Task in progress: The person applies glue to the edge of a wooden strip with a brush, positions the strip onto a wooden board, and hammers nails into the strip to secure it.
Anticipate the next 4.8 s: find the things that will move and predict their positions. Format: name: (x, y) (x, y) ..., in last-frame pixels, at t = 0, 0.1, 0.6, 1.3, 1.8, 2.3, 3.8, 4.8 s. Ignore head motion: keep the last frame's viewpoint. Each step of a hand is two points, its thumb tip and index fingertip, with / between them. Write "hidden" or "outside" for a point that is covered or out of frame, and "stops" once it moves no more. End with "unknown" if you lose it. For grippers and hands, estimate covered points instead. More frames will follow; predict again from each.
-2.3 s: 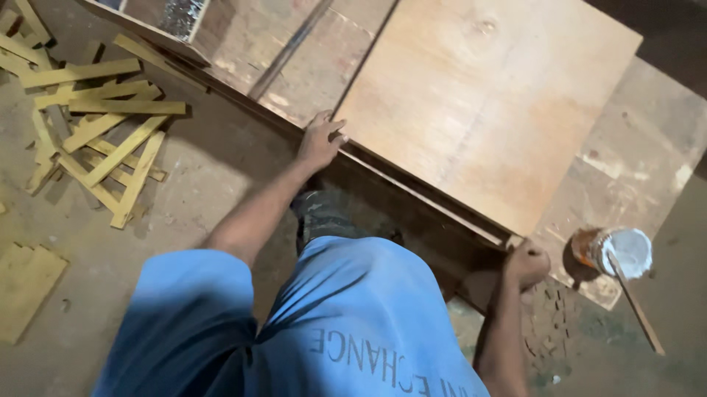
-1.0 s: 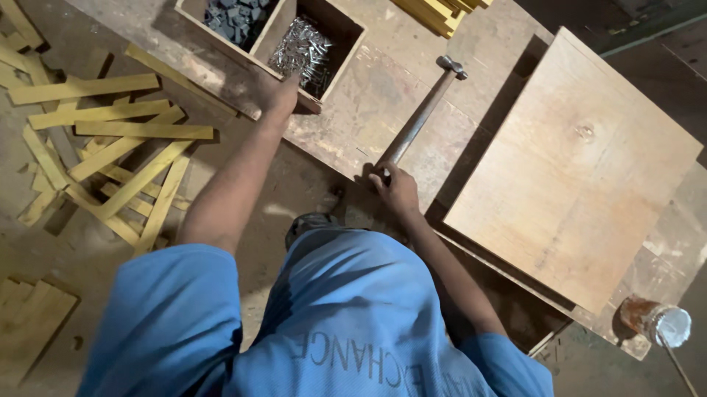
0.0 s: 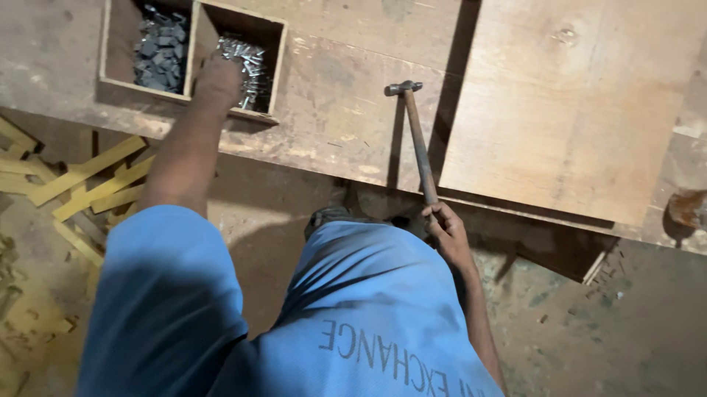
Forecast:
hammer with wooden handle: (419, 149) (418, 148) (419, 145) (420, 155) (484, 177) (617, 241) (673, 299) (656, 291)
handful of small nails: hidden hidden (234, 66) (253, 55) (353, 115) (356, 100) (585, 185) (617, 223)
left hand: (235, 85)/(233, 74) (238, 93)/(236, 72) (243, 92)/(237, 77) (258, 49)/(256, 44) (361, 108)/(359, 106) (352, 87)/(350, 81) (590, 176)/(593, 180) (620, 223)/(620, 223)
right hand: (428, 222)/(425, 215) (426, 221)/(423, 214) (424, 222)/(421, 214) (420, 216)/(425, 205) (459, 256)/(465, 244) (522, 293)/(525, 296) (615, 314)/(608, 323) (630, 323)/(625, 324)

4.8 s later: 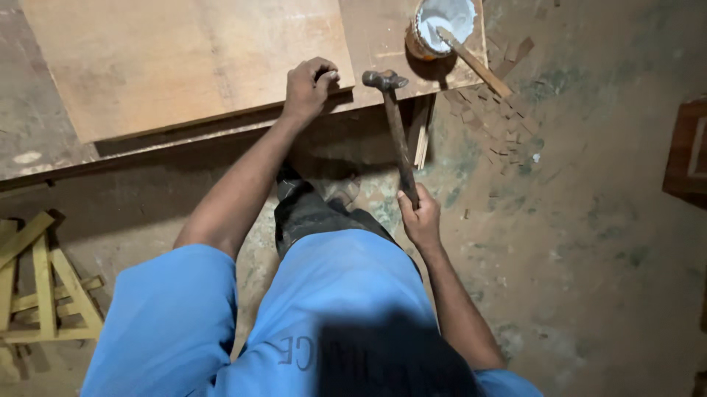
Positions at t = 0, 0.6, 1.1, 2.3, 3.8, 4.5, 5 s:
hammer with wooden handle: (398, 139) (398, 134) (385, 127) (381, 125) (366, 147) stops
left hand: (332, 75)/(333, 74) (338, 76)/(339, 74) (338, 78)/(339, 78) (334, 79)/(337, 78) (329, 91)/(332, 73) (327, 87)/(335, 72) (326, 85)/(334, 73)
right hand: (400, 193)/(403, 197) (398, 187)/(400, 188) (395, 180)/(399, 182) (396, 179)/(397, 176) (376, 192)/(366, 201) (373, 186)/(362, 195) (373, 186)/(364, 196)

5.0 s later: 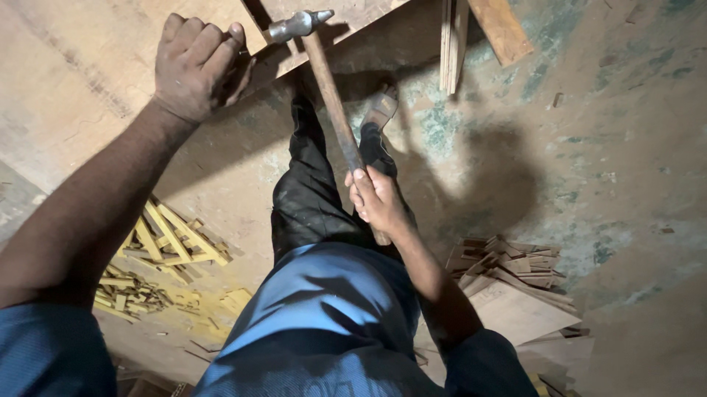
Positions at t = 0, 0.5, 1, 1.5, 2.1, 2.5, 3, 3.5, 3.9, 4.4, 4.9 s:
hammer with wooden handle: (337, 115) (345, 113) (343, 113) (340, 113) (353, 103) (336, 117) (328, 113) (358, 110) (397, 134) (341, 102) (378, 132)
left hand: (236, 52)/(233, 30) (235, 55)/(233, 32) (238, 59)/(235, 32) (239, 56)/(235, 32) (247, 70)/(234, 43) (250, 82)/(225, 42) (260, 74)/(241, 35) (257, 75)/(236, 37) (263, 75)/(240, 34) (253, 78)/(216, 6) (255, 60)/(221, 17)
right hand: (358, 172)/(351, 185) (361, 169)/(352, 183) (362, 165)/(353, 180) (360, 164)/(352, 179) (376, 178)/(378, 179) (368, 187)/(374, 180) (363, 186)/(370, 182) (379, 187)/(390, 182) (385, 193)/(390, 180) (370, 166)/(383, 160) (397, 198)/(406, 193)

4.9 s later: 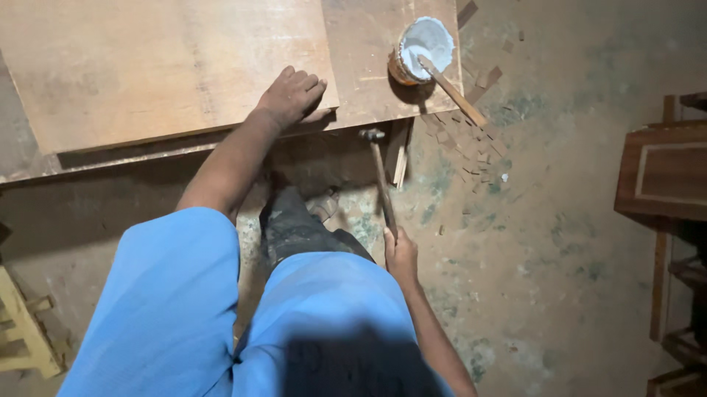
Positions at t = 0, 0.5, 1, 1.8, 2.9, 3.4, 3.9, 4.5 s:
hammer with wooden handle: (382, 183) (378, 192) (366, 183) (356, 188) (344, 178) (332, 168) (331, 176) (344, 172)
handful of small nails: hidden (266, 97) (259, 107) (259, 110) (284, 118) stops
left hand: (327, 114)/(324, 84) (257, 78)/(263, 75) (260, 100)/(264, 97) (264, 115)/(262, 111) (281, 119)/(285, 116) (285, 120)/(287, 120) (286, 120)/(289, 121) (286, 119)/(288, 114)
right hand: (388, 230)/(389, 232) (378, 241)/(376, 248) (365, 238)/(365, 243) (358, 237)/(356, 243) (349, 232)/(352, 229) (344, 226)/(348, 227) (346, 224)/(353, 224) (350, 226)/(353, 222)

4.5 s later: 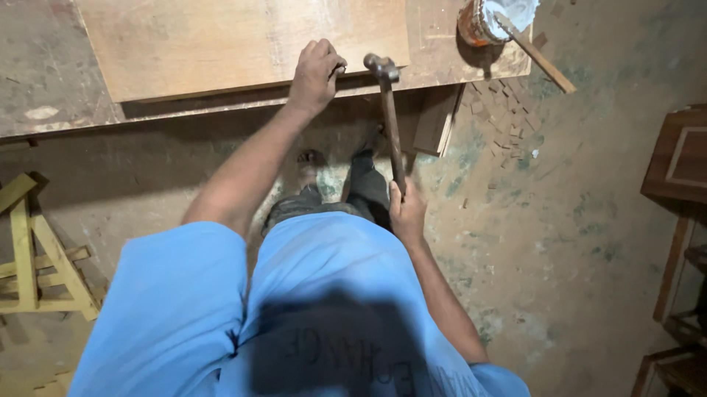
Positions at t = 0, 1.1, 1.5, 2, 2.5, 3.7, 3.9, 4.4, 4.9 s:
hammer with wooden handle: (391, 129) (381, 131) (419, 164) (390, 114) (452, 180) (381, 114) (379, 115) (365, 110) (333, 111)
handful of small nails: (338, 68) hidden hidden hidden hidden (256, 64) (258, 69) (279, 68) (280, 70)
left hand: (340, 67)/(344, 62) (319, 79)/(330, 54) (317, 85)/(326, 59) (314, 83)/(327, 62) (317, 83)/(326, 61) (252, 63)/(253, 62) (256, 62)/(258, 63) (279, 65)/(279, 65) (281, 64)/(279, 64)
right hand: (393, 185)/(396, 182) (416, 163)/(422, 160) (390, 190)/(389, 188) (392, 184)/(395, 184) (400, 189)/(398, 189) (382, 167)/(383, 179) (380, 167)/(382, 178) (374, 170)/(375, 184) (357, 173)/(362, 171)

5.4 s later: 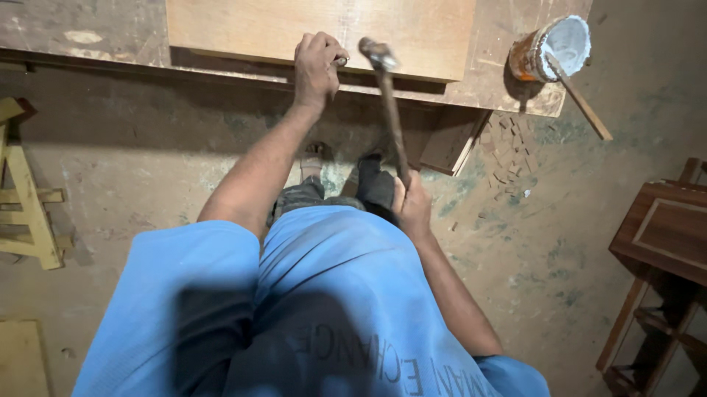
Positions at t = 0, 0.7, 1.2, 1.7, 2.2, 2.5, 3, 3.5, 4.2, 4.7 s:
hammer with wooden handle: (391, 117) (403, 121) (382, 136) (390, 133) (391, 128) (374, 125) (389, 113) (437, 131) (393, 114) (389, 117)
left hand: (341, 55)/(345, 54) (342, 66)/(340, 46) (318, 69)/(320, 47) (308, 63)/(316, 58) (310, 62)/(316, 59) (310, 59)/(316, 54) (309, 64)/(314, 59) (309, 64)/(314, 56) (312, 66)/(313, 50) (322, 65)/(322, 57)
right hand: (396, 175)/(400, 173) (403, 180)/(405, 185) (408, 176)/(420, 170) (418, 148)/(425, 132) (419, 146)/(428, 130) (403, 166)/(404, 166) (399, 170)/(401, 173) (411, 178)/(413, 181) (394, 167)/(401, 174) (389, 165)/(391, 169)

